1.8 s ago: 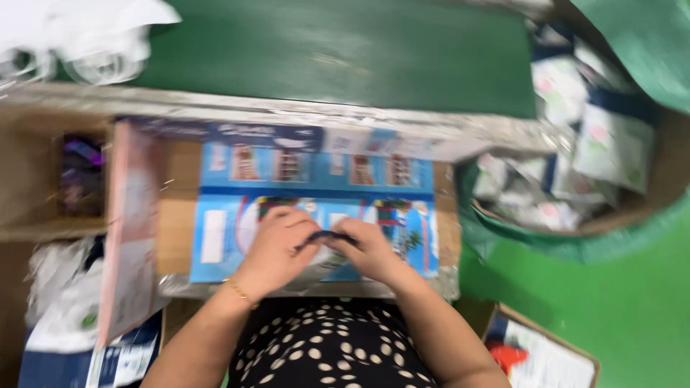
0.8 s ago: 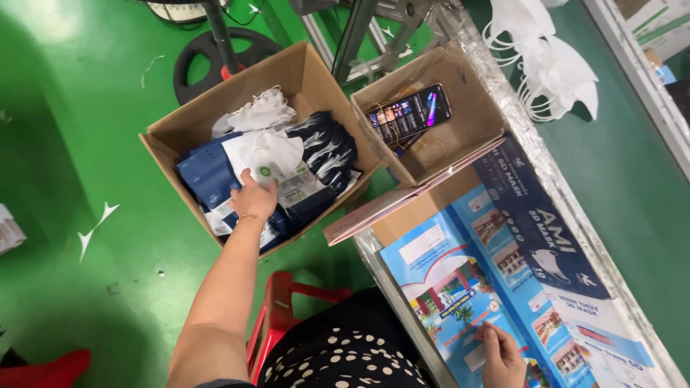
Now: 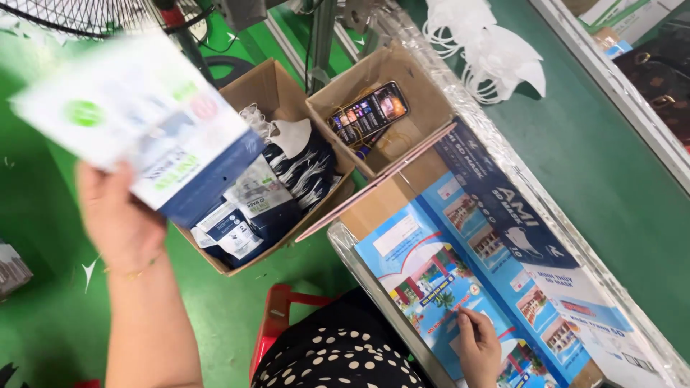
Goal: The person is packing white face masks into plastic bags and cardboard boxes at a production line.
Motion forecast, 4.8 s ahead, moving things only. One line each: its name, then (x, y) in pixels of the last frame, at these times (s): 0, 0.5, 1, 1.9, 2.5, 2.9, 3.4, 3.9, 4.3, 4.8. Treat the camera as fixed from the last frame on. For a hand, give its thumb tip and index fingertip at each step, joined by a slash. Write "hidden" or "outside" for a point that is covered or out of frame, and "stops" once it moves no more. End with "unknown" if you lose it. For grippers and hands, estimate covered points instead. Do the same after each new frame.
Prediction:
stack of empty mask pouches: (146, 127) (477, 313) (491, 365) (440, 233) stops
bunch of white face masks: (503, 63) (503, 63) (503, 63) (503, 63) (503, 63) (503, 63) (543, 123) (553, 334) (517, 347) (518, 357)
left hand: (135, 161)/(118, 137) (455, 319)/(463, 307) (443, 345)/(466, 317) (406, 274)/(404, 251) (374, 168)/(376, 161) (444, 203)/(459, 169) (516, 140)/(532, 116) (501, 329)/(527, 295) (463, 335)/(525, 317) (480, 340)/(525, 336)
right hand: (463, 320)/(462, 312) (472, 348)/(488, 338) outside (467, 374)/(470, 369) (460, 357)/(467, 342) (480, 350)/(484, 343) (478, 345)/(481, 342) (515, 347)/(535, 331) (462, 342)/(505, 334) (472, 345)/(494, 335)

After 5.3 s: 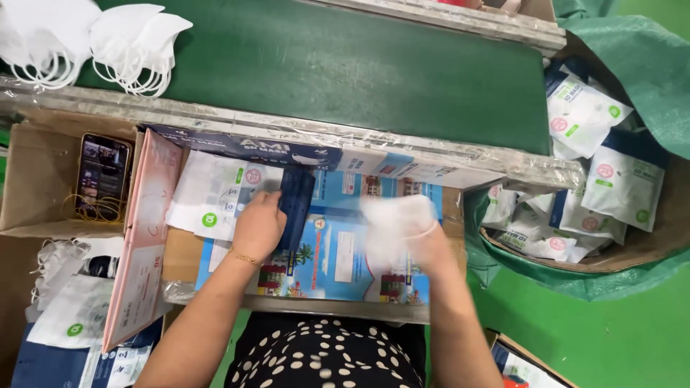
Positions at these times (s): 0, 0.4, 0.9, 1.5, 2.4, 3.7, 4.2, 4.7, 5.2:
bunch of white face masks: (397, 226) (312, 243) (349, 235) (352, 232) (352, 229) hidden hidden hidden hidden
white and navy mask pouch: (243, 198) (281, 198) (292, 219) (307, 213) (289, 221) (340, 264) (452, 151) (591, 80) (591, 80)
bunch of white face masks: (138, 45) (138, 45) (138, 45) (138, 45) (138, 45) (138, 45) (138, 45) (328, 127) (351, 235)
left hand: (281, 210)/(280, 193) (307, 226)/(299, 219) (324, 234)/(319, 235) (326, 238)/(317, 238) (331, 236)/(322, 236) (337, 254)/(334, 244) (273, 121)/(253, 79) (312, 150)/(317, 132) (333, 246)/(351, 201)
right hand: (396, 225)/(395, 224) (324, 256)/(324, 241) (339, 243)/(335, 234) (353, 226)/(349, 221) (351, 243)/(345, 227) (346, 265)/(345, 250) (449, 202)/(434, 198) (394, 221)/(408, 185) (346, 246)/(378, 201)

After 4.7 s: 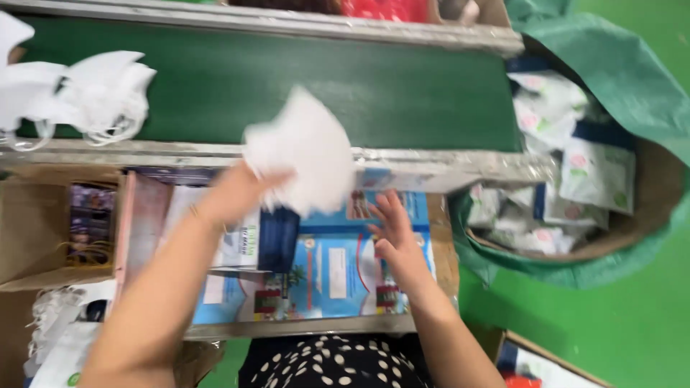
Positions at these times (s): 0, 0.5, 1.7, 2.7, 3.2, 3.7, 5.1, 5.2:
bunch of white face masks: (302, 153) (339, 254) (510, 308) (333, 237) (321, 256) hidden hidden hidden
white and navy mask pouch: hidden hidden (222, 229) (266, 246) (302, 269) (317, 289) (560, 130) (560, 130)
bunch of white face masks: (106, 92) (106, 92) (106, 92) (106, 92) (106, 92) (106, 92) (336, 249) (341, 251)
left hand: (288, 178)/(291, 159) (323, 267)/(335, 221) (261, 229)/(258, 214) (317, 249)/(314, 251) (299, 234)/(299, 233) (324, 264)/(317, 259) (328, 275)/(328, 219) (331, 277)/(335, 221)
right hand: (375, 235)/(386, 199) (336, 265)/(361, 217) (389, 247)/(389, 243) (331, 248)/(329, 241) (329, 285)/(328, 258) (333, 269)/(331, 263) (340, 266)/(349, 233) (336, 265)/(346, 232)

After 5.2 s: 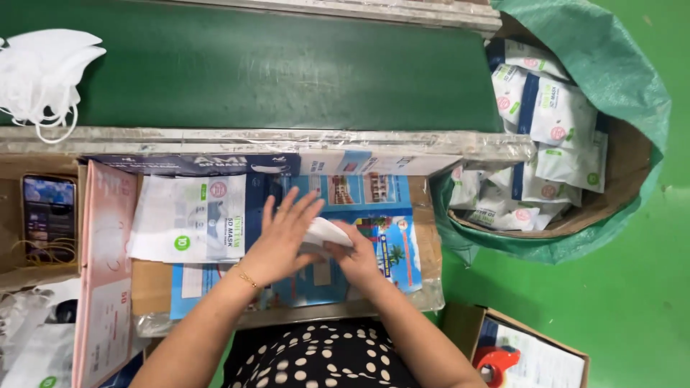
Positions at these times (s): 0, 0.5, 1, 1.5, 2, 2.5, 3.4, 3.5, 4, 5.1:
bunch of white face masks: (327, 233) (324, 237) (428, 237) (339, 220) (291, 233) (320, 219) hidden hidden hidden hidden
white and navy mask pouch: hidden hidden (204, 217) (210, 214) (249, 203) (264, 214) (296, 262) (286, 255) (295, 269) (511, 94)
bunch of white face masks: (45, 75) (45, 75) (45, 75) (45, 75) (45, 75) (45, 75) (45, 75) (45, 75) (45, 75) (123, 58)
left hand: (317, 261)/(321, 203) (313, 250)/(323, 209) (258, 216)/(251, 197) (254, 207)/(249, 208) (298, 239)/(286, 221) (303, 232)/(284, 194) (306, 230)/(299, 226) (287, 212)/(276, 211) (305, 246)/(297, 245) (137, 76)/(130, 67)
right hand: (322, 249)/(331, 216) (320, 260)/(325, 224) (367, 224)/(365, 222) (355, 231)/(357, 224) (313, 228)/(315, 217) (322, 214)/(332, 210) (317, 263)/(318, 261) (313, 265)/(313, 245) (319, 246)/(318, 240) (345, 225)/(347, 222)

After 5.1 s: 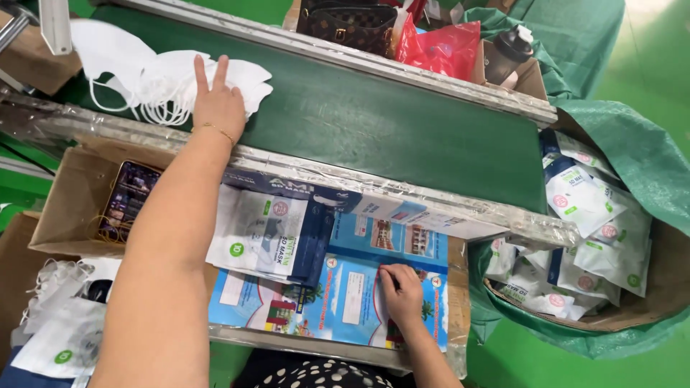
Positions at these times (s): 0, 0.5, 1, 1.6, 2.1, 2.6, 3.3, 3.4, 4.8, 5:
bunch of white face masks: (232, 88) (371, 242) (376, 273) (442, 318) (383, 297) (392, 293) (387, 288) (387, 287) (362, 284) (362, 284)
left hand: (234, 103)/(229, 95) (349, 254)/(362, 239) (353, 303)/(364, 241) (350, 272)/(350, 233) (350, 265)/(356, 240) (362, 292)/(370, 273) (344, 268)/(358, 262) (343, 268)/(358, 262) (328, 262)/(346, 262) (327, 263)/(345, 261)
right hand: (382, 273)/(385, 270) (407, 257)/(389, 236) (366, 292)/(383, 263) (416, 288)/(421, 281) (408, 285)/(411, 287) (414, 275)/(406, 278) (399, 290)/(402, 256) (398, 289)/(403, 255) (370, 321)/(358, 308) (370, 322)/(357, 310)

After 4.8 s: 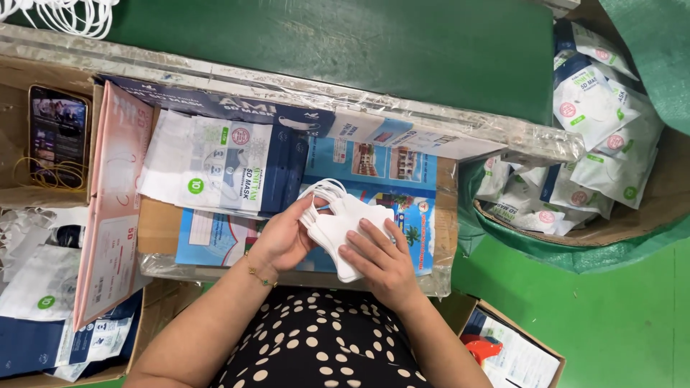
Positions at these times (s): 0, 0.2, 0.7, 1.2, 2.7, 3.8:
bunch of white face masks: (345, 228) (345, 229) (347, 230) (347, 231) (349, 219) (305, 214)
left hand: (309, 198)/(329, 198) (307, 200)/(327, 197) (306, 201)/(315, 191) (312, 203)/(316, 187) (332, 225)/(344, 192) (311, 208)/(303, 197)
right hand: (355, 260)/(342, 248) (355, 260)/(341, 249) (355, 258)/(345, 246) (355, 264)/(342, 252) (344, 235)/(349, 210) (317, 207)/(322, 195)

